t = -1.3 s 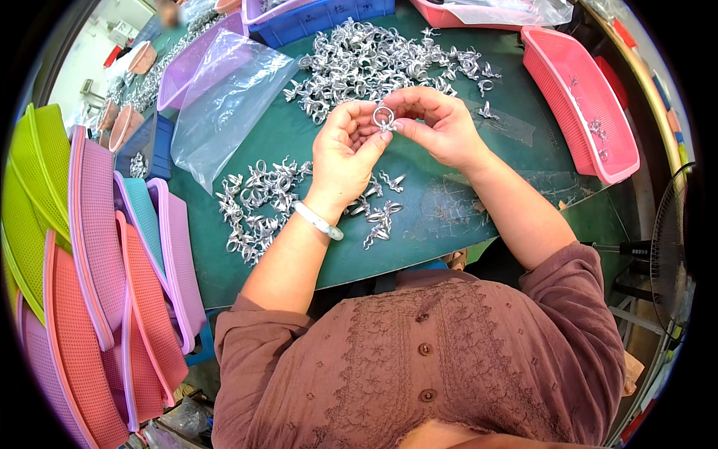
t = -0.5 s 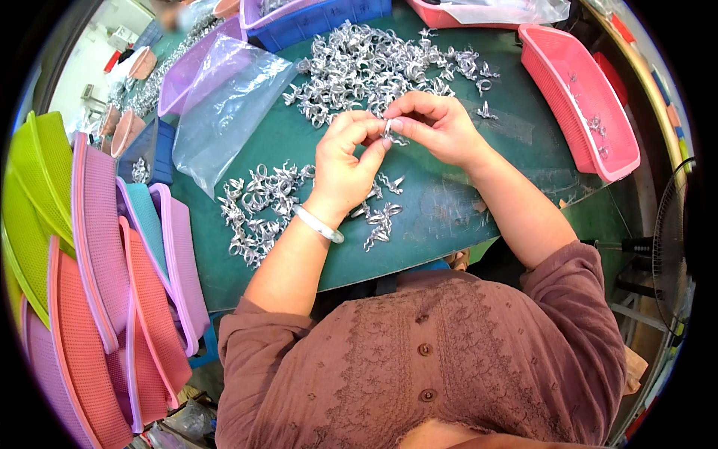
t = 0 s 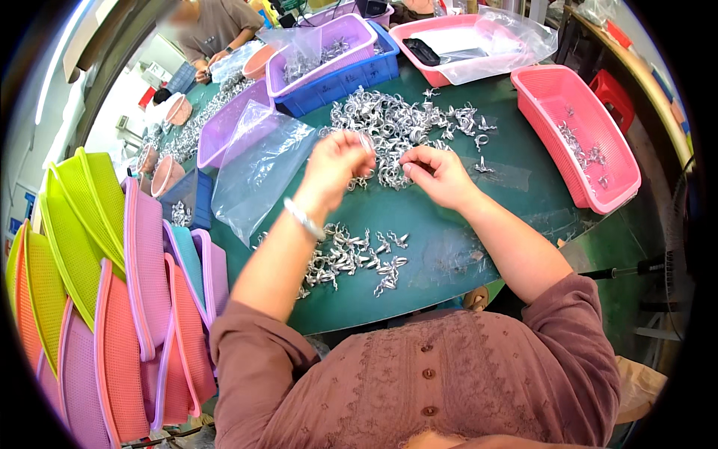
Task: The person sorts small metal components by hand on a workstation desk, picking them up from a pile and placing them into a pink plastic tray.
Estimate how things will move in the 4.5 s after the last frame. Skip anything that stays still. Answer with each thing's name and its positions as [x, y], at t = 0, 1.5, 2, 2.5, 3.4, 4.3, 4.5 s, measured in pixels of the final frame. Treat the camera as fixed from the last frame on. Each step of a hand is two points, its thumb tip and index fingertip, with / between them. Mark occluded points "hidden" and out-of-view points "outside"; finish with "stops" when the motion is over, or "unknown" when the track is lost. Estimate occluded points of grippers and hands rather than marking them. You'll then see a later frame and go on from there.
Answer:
silver metal ring with wavy tail: hidden [381, 176] [396, 168] [398, 168] [385, 185] stops
left hand: [367, 149]/[368, 145] [373, 165]/[379, 167] [388, 172]/[387, 168] [390, 173]/[389, 177] [376, 193]/[377, 183] [389, 204]/[382, 188] [389, 206]/[381, 189]
right hand: [406, 171]/[403, 167] [398, 189]/[387, 171] [404, 169]/[402, 168] [405, 169]/[404, 168] [395, 193]/[388, 184] stops

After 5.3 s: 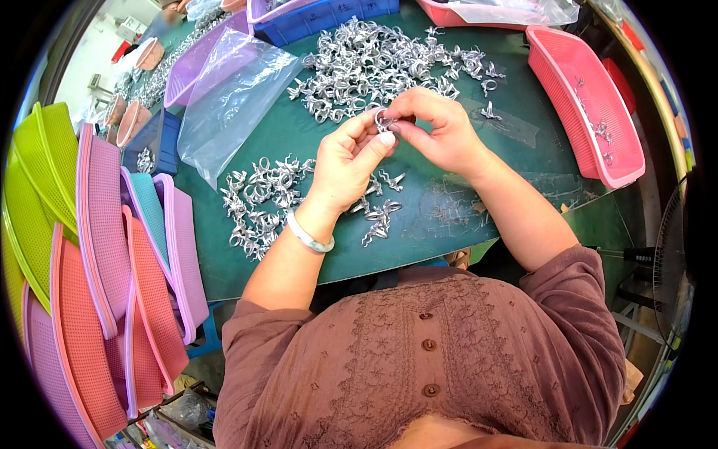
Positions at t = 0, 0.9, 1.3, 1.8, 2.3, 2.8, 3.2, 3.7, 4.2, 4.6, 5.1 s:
silver metal ring with wavy tail: [384, 121] [387, 126] [382, 124] [377, 132] [405, 192] stops
left hand: [389, 135]/[390, 111] [395, 150]/[387, 106] [388, 142]/[384, 108] [382, 136]/[380, 115] [394, 194]/[404, 187] [379, 151]/[379, 145] [388, 146]/[384, 113] [387, 139]/[385, 117] [379, 134]/[379, 124] [372, 133]/[372, 127] [375, 136]/[375, 132]
right hand: [397, 123]/[393, 114] [400, 123]/[399, 115] [399, 129]/[397, 121] [399, 131]/[392, 124] [403, 125]/[393, 113] [401, 122]/[404, 119] [396, 130]/[396, 128] [399, 127]/[391, 120] [575, 69]/[583, 58] [446, 112]/[449, 97] [462, 83]/[462, 81]

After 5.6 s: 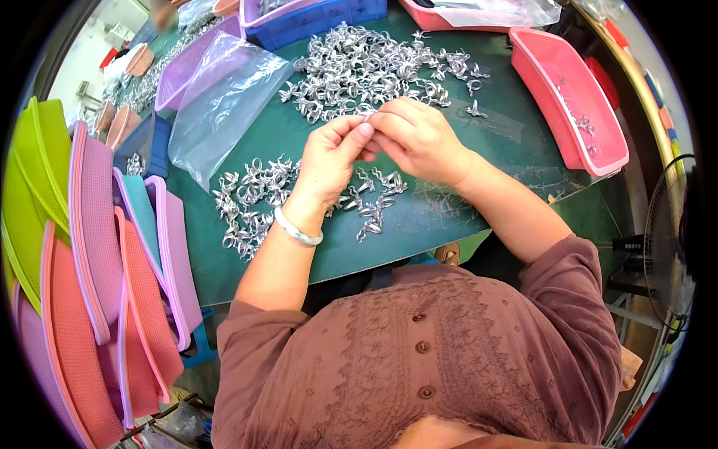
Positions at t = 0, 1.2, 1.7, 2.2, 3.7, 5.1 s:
silver metal ring with wavy tail: [369, 117] [381, 126] [381, 125] [380, 124] [384, 126] [375, 127]
left hand: [367, 126]/[377, 122] [373, 132]/[382, 119] [372, 130]/[382, 127] [371, 129]/[381, 127] [384, 141]/[379, 115] [364, 131]/[377, 123]
right hand: [380, 135]/[375, 124] [395, 130]/[389, 121] [393, 128]/[386, 121] [393, 130]/[386, 122] [393, 134]/[386, 118] [390, 140]/[383, 120]

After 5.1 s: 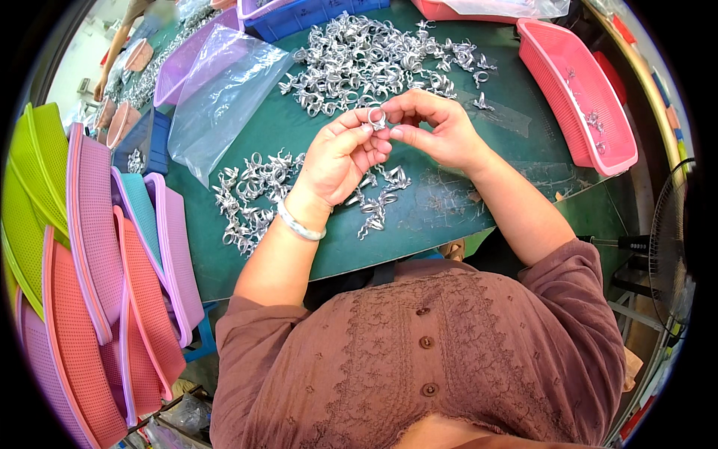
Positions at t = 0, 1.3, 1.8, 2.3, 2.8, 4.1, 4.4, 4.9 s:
silver metal ring with wavy tail: [377, 120] [368, 127] [394, 187] [394, 187] [394, 187] hidden hidden hidden
silver metal ring with wavy tail: hidden hidden [367, 107] [367, 107] [383, 126] stops
left hand: [366, 125]/[379, 116] [359, 126]/[376, 126] [391, 161]/[399, 159] [370, 126]/[355, 114] [383, 132]/[388, 115] [391, 150]/[391, 113] [392, 150]/[390, 114] [385, 135]/[388, 113]
right hand: [393, 133]/[386, 113] [398, 126]/[388, 111] [397, 125]/[379, 113] [404, 119]/[380, 104] [399, 122]/[396, 115] [403, 130]/[403, 126] [402, 129]/[403, 127] [402, 127]/[396, 122]

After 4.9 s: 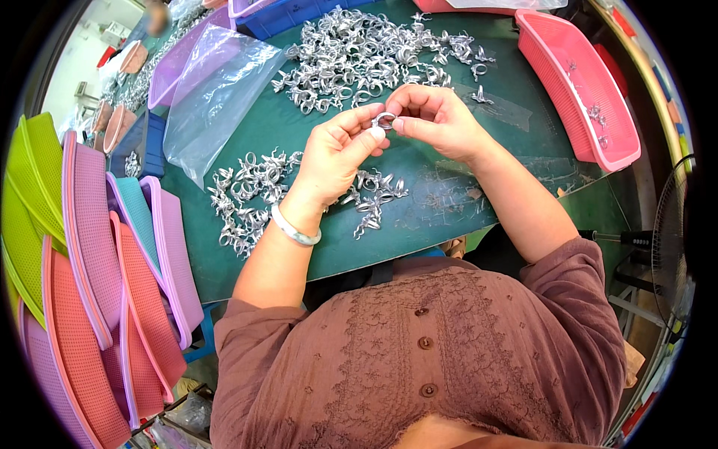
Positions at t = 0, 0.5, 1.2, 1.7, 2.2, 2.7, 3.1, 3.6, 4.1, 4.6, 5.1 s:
silver metal ring with wavy tail: [383, 122] [381, 121] [379, 115] [378, 113] [376, 110] [375, 123] [378, 126] [378, 123] [343, 67] hidden hidden
left hand: [379, 131]/[383, 109] [366, 118]/[384, 120] [377, 129]/[379, 106] [376, 131]/[376, 101] [374, 126]/[369, 97] [378, 134]/[372, 100] [376, 137]/[363, 86] [380, 133]/[364, 87] [333, 55]/[345, 56] outside [349, 52]/[347, 50]
right hand: [397, 123]/[391, 118] [395, 124]/[391, 122] [395, 119]/[389, 113] [396, 121]/[389, 114] [395, 124]/[390, 119] [392, 137]/[397, 134] [390, 137]/[399, 139] [392, 137]/[394, 136] [390, 126]/[394, 125] [394, 125]/[398, 121] [395, 121]/[397, 118]

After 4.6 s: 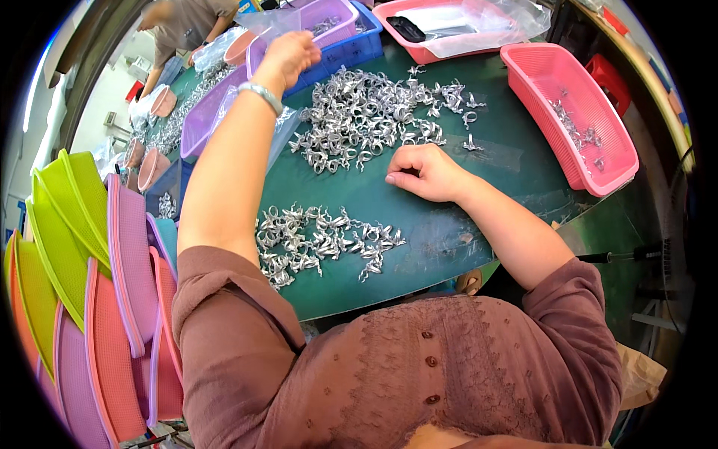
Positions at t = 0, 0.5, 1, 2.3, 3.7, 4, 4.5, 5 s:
left hand: [311, 37]/[310, 37] [354, 112]/[352, 110] [365, 160]/[372, 164] [373, 180]/[375, 170] [364, 176]/[377, 173] [365, 177]/[377, 173] [372, 179]/[375, 171] [370, 178]/[373, 167]
right hand: [393, 180]/[396, 177] [393, 177]/[395, 173] [391, 169]/[379, 151] [389, 177]/[379, 173] [390, 169]/[383, 181] [390, 169]/[383, 181] [389, 175]/[381, 177] [390, 174]/[383, 168]

